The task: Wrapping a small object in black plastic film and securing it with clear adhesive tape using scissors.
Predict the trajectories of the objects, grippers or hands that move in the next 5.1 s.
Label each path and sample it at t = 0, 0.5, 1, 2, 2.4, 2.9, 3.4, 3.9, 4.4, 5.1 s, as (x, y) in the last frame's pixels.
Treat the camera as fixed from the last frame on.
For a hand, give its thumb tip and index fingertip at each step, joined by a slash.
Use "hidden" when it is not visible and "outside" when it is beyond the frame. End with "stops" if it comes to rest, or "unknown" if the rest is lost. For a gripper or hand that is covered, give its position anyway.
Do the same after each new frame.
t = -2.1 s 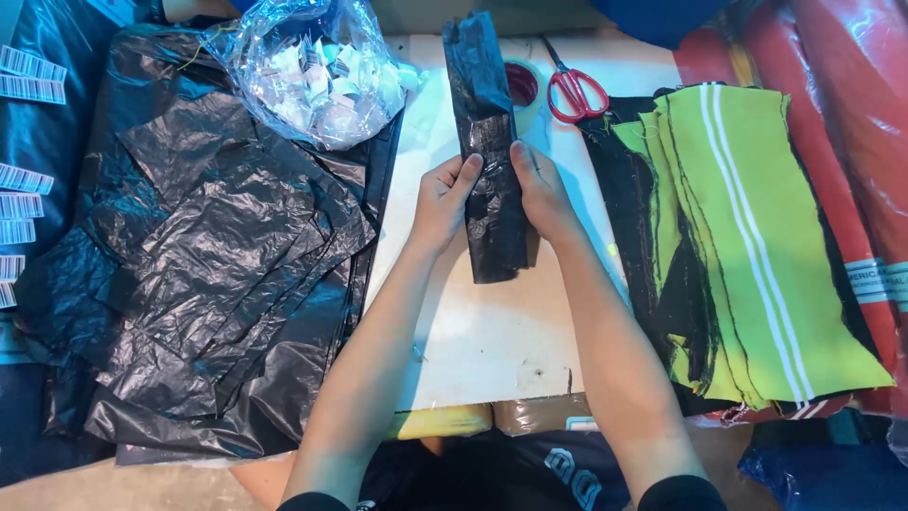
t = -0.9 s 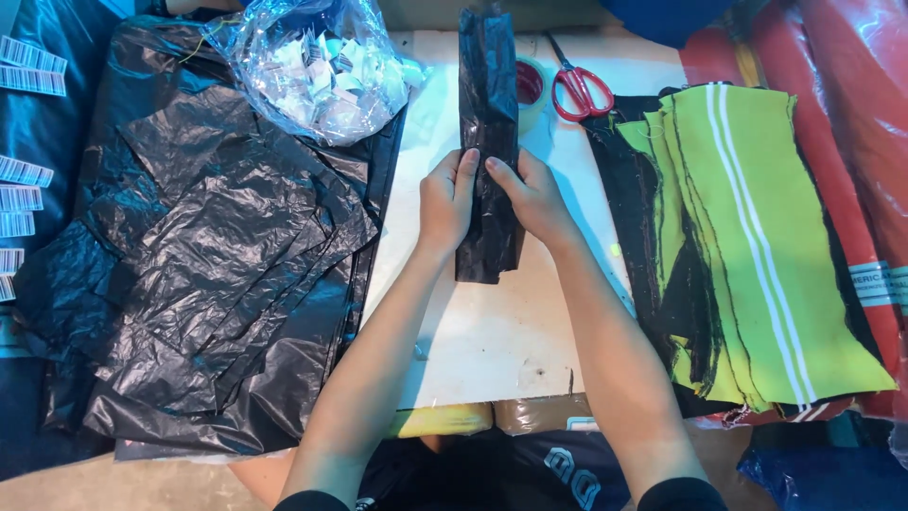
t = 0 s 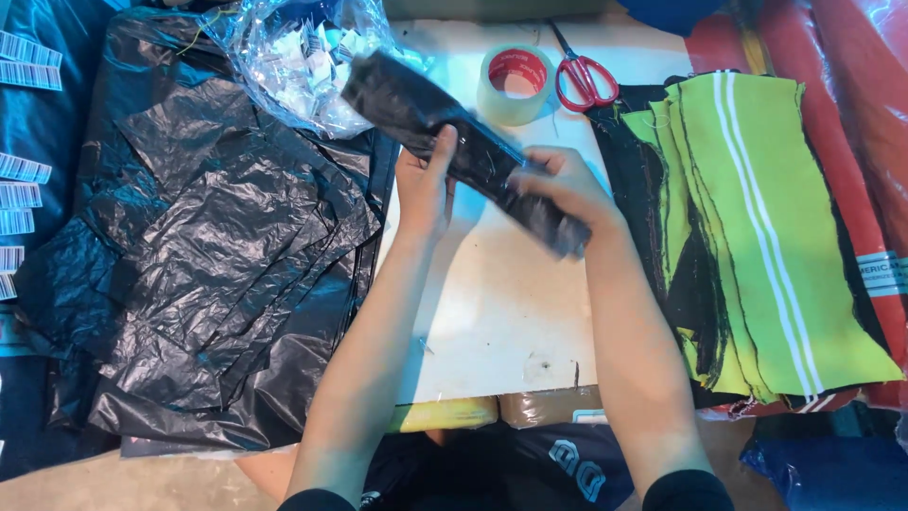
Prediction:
small object wrapped in black plastic film: (472, 153) (481, 146) (495, 155) (488, 163) (495, 164) (499, 162) (502, 198) (517, 225) (510, 231) (510, 233)
left hand: (452, 130)/(447, 120) (427, 128)/(430, 127) (464, 141)/(447, 142) (447, 151)/(442, 116) (481, 172)/(481, 126) (498, 190)/(488, 134) (462, 147)/(471, 145) (482, 150)/(481, 163) (483, 136)/(481, 137) (473, 132)/(477, 130)
right hand: (508, 188)/(510, 174) (525, 117)/(502, 107) (539, 136)/(540, 132) (523, 150)/(515, 142) (519, 157)/(499, 133) (520, 169)/(511, 126) (531, 144)/(547, 121) (514, 155)/(525, 130) (521, 147)/(524, 144) (525, 144)/(505, 137)

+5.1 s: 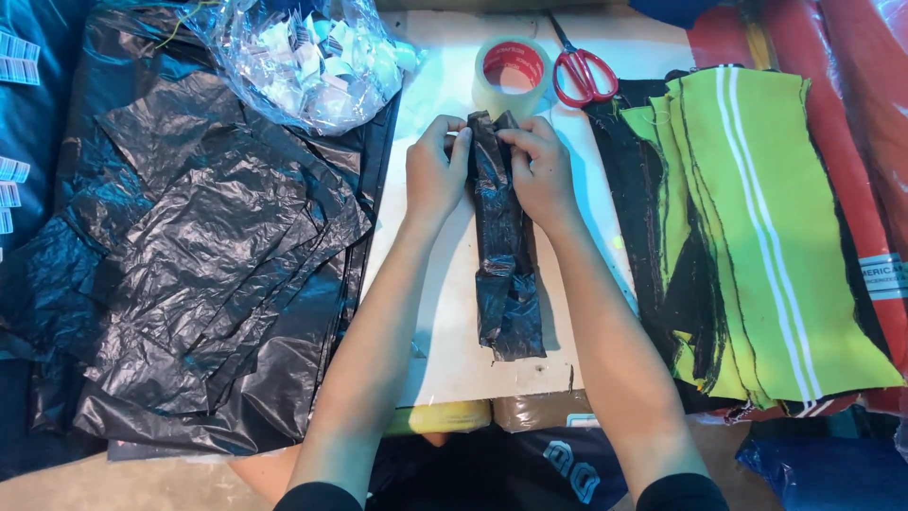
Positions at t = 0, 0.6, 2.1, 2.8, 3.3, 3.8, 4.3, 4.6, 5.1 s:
left hand: (464, 128)/(468, 125) (456, 127)/(462, 128) (493, 149)/(484, 138) (500, 164)/(494, 140) (499, 152)/(501, 148) (485, 143)/(490, 123) (475, 121)/(473, 121) (484, 126)/(481, 137) (491, 155)/(489, 137)
right hand: (518, 140)/(496, 132) (501, 151)/(492, 148) (503, 146)/(510, 125) (512, 141)/(511, 125) (521, 141)/(520, 136) (509, 151)/(516, 140) (513, 146)/(529, 130) (506, 162)/(500, 147) (518, 147)/(500, 135)

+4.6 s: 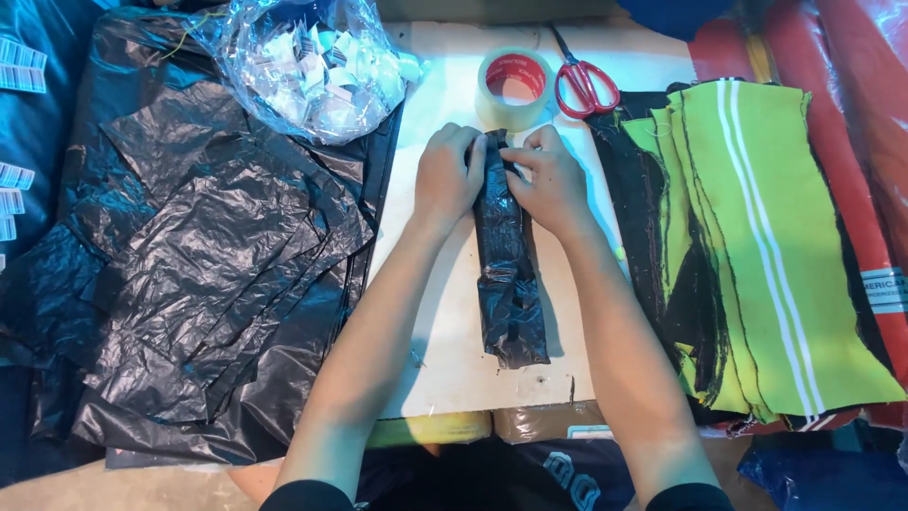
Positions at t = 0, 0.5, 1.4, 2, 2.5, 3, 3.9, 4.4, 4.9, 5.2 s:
left hand: (487, 135)/(483, 146) (493, 165)/(491, 146) (494, 157)/(500, 140) (501, 166)/(496, 148) (483, 152)/(476, 122) (493, 144)/(493, 120) (496, 153)/(492, 128) (511, 156)/(505, 114) (519, 174)/(526, 170) (547, 173)/(545, 146)
right hand: (508, 171)/(502, 156) (520, 157)/(502, 145) (516, 174)/(515, 159) (504, 153)/(514, 146) (502, 154)/(509, 144) (498, 155)/(495, 147) (508, 164)/(511, 146) (522, 132)/(522, 132) (513, 127)/(520, 125) (516, 122)/(523, 116)

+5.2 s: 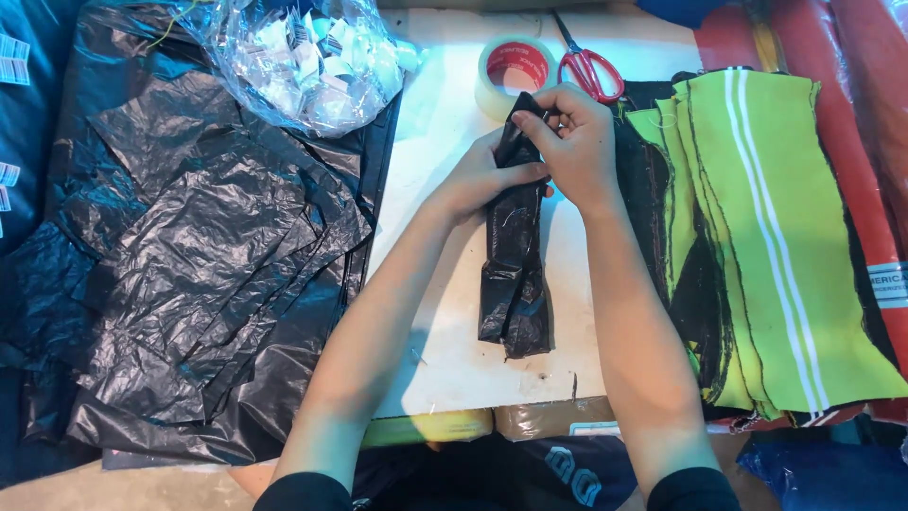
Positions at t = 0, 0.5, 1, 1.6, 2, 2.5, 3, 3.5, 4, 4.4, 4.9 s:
small object wrapped in black plastic film: (515, 223) (513, 221) (515, 212) (495, 182) (495, 187) (494, 188) (501, 190) (501, 196) (502, 194) (503, 194) (497, 184)
left hand: (550, 167)/(548, 138) (542, 160)/(546, 146) (529, 192)/(534, 166) (473, 127)/(487, 106) (470, 140)/(500, 117) (471, 153)/(493, 123) (498, 166)/(509, 136) (498, 188)/(514, 142) (503, 191)/(504, 119) (494, 159)/(488, 116) (495, 153)/(478, 101)
right hand: (518, 114)/(525, 107) (524, 110)/(532, 107) (535, 99)/(543, 96) (501, 149)/(496, 150) (513, 155)/(496, 155) (508, 167)/(500, 173) (523, 150)/(520, 108) (520, 151)/(517, 119) (505, 161)/(511, 130) (507, 165)/(510, 130) (498, 162)/(502, 136)

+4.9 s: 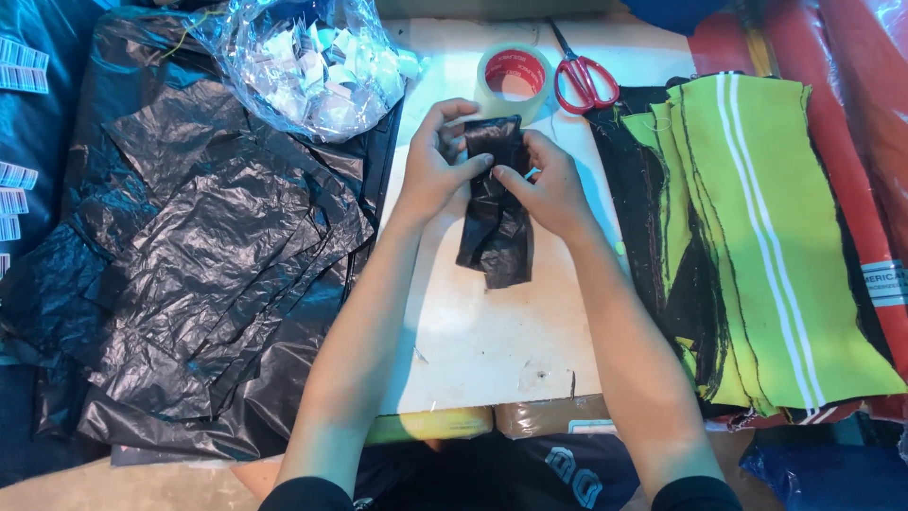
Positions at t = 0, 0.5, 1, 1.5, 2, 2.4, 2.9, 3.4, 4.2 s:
small object wrapped in black plastic film: (495, 187) (483, 162) (501, 150) (498, 146) (495, 150) (485, 177) (493, 193) stops
left hand: (493, 158)/(476, 107) (485, 131)/(486, 117) (474, 132)/(473, 110) (491, 132)/(492, 109) (485, 130)/(497, 120) (465, 127)/(431, 104) (487, 153)/(486, 139) (488, 163)/(486, 143) (488, 158)/(484, 134)
right hand: (496, 166)/(500, 141) (496, 152)/(489, 125) (508, 136)/(503, 131) (501, 134)/(495, 148) (493, 140)/(489, 156) (489, 147)/(483, 163) (492, 171)/(516, 171) (489, 221)/(492, 176) (487, 212)/(506, 170)

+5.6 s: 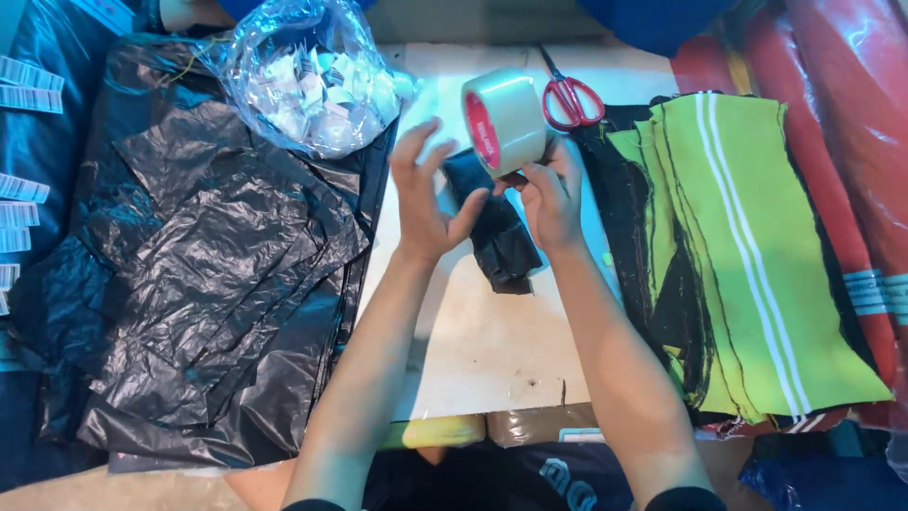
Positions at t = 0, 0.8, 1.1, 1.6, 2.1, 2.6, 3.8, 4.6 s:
clear tape roll with red core: (505, 121) (491, 145) (488, 141) (475, 135) (487, 140) stops
left hand: (484, 186)/(457, 143) (512, 191)/(460, 117) (508, 192)/(439, 108) (491, 181)/(427, 108) (497, 180)/(466, 117) (494, 180)/(424, 109) (493, 172)/(464, 130) (493, 171)/(457, 129)
right hand: (530, 159)/(518, 140) (527, 170)/(512, 165) (521, 178)/(506, 169) (513, 176)/(496, 169) (520, 166)/(502, 168) (519, 166)/(505, 150) stops

